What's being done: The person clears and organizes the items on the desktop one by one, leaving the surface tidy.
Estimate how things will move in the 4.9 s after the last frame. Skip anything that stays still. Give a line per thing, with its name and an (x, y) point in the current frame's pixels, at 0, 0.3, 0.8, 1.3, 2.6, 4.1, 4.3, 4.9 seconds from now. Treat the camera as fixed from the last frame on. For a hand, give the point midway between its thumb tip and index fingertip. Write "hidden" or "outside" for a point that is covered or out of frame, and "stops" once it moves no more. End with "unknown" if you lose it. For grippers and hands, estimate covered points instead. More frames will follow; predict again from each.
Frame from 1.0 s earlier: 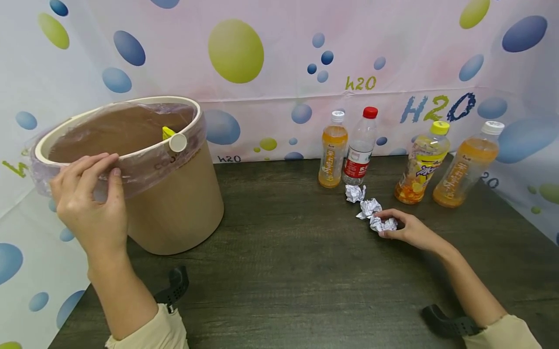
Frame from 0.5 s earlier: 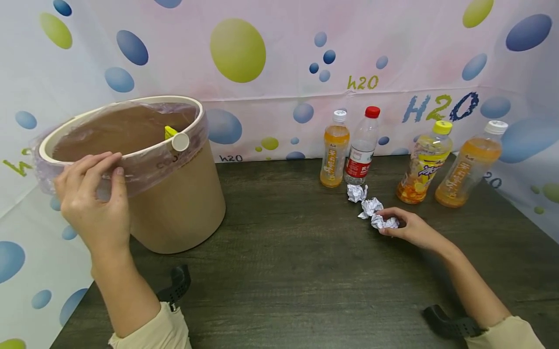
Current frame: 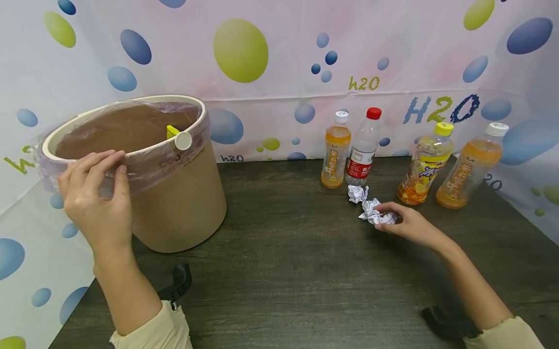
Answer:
crumpled white paper ball: (383, 219) (374, 212) (356, 202) (340, 197) (303, 183) (254, 158) (249, 152) (231, 128)
right hand: (376, 217) (365, 211) (349, 203) (334, 198) (297, 185) (248, 161) (243, 154) (222, 131)

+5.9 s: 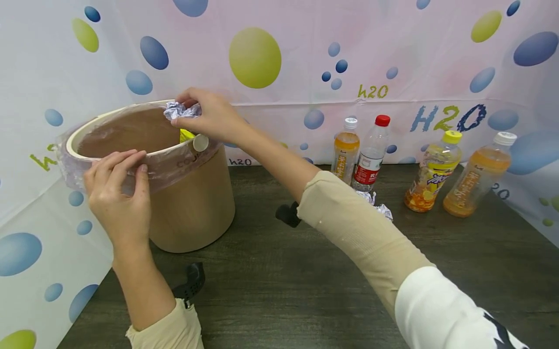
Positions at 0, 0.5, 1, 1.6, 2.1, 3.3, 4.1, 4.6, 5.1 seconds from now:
crumpled white paper ball: (181, 111) (179, 113) (181, 117) (177, 124) hidden hidden hidden hidden hidden
right hand: (172, 114) (171, 114) (173, 117) (171, 119) (204, 112) (364, 187) (378, 207) stops

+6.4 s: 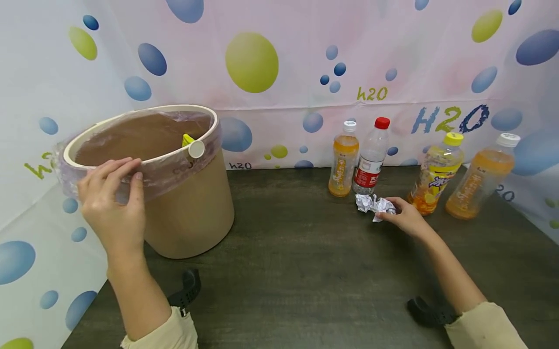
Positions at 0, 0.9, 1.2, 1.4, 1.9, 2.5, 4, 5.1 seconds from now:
crumpled white paper ball: (383, 207) (357, 197) (346, 192) (339, 190) (323, 179) (299, 167) (258, 137) (219, 117)
right hand: (380, 206) (356, 194) (345, 190) (338, 188) (320, 177) (296, 165) (253, 137) (211, 118)

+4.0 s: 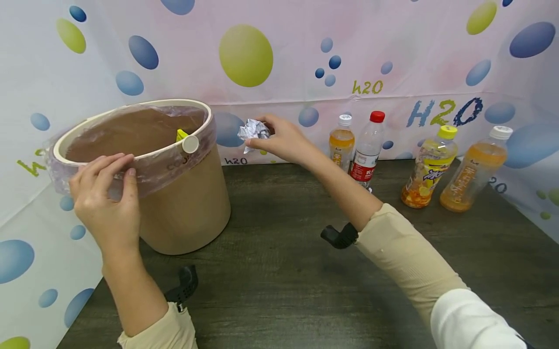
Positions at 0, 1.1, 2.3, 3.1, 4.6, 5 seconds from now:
crumpled white paper ball: (253, 132) (213, 112) (164, 129) (162, 130) (163, 134) hidden
left hand: (126, 159) (126, 159) (120, 164) stops
right hand: (248, 132) (205, 113) (157, 127) stops

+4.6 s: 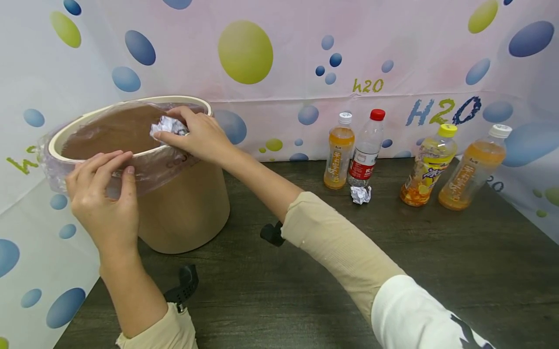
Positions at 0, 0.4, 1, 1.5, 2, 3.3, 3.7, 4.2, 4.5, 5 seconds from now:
right hand: (161, 122) (164, 123) (267, 145) (337, 168) (358, 177) (358, 192) stops

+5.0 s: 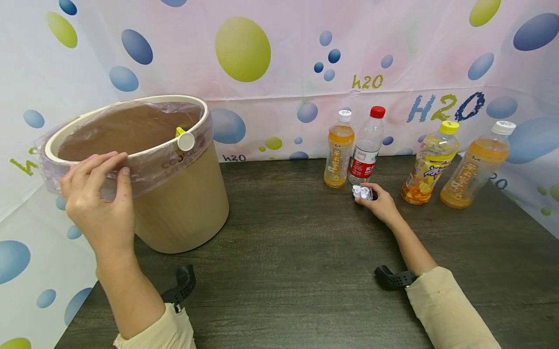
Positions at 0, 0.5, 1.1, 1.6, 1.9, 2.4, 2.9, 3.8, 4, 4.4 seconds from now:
crumpled white paper ball: (362, 193) (363, 192) (358, 184) (350, 178) (340, 176) (324, 169) (307, 163) (269, 138) (259, 132) (233, 118)
right hand: (359, 191) (360, 190) (356, 183) (347, 176) (338, 174) (320, 168) (303, 162) (264, 137) (254, 132) (227, 118)

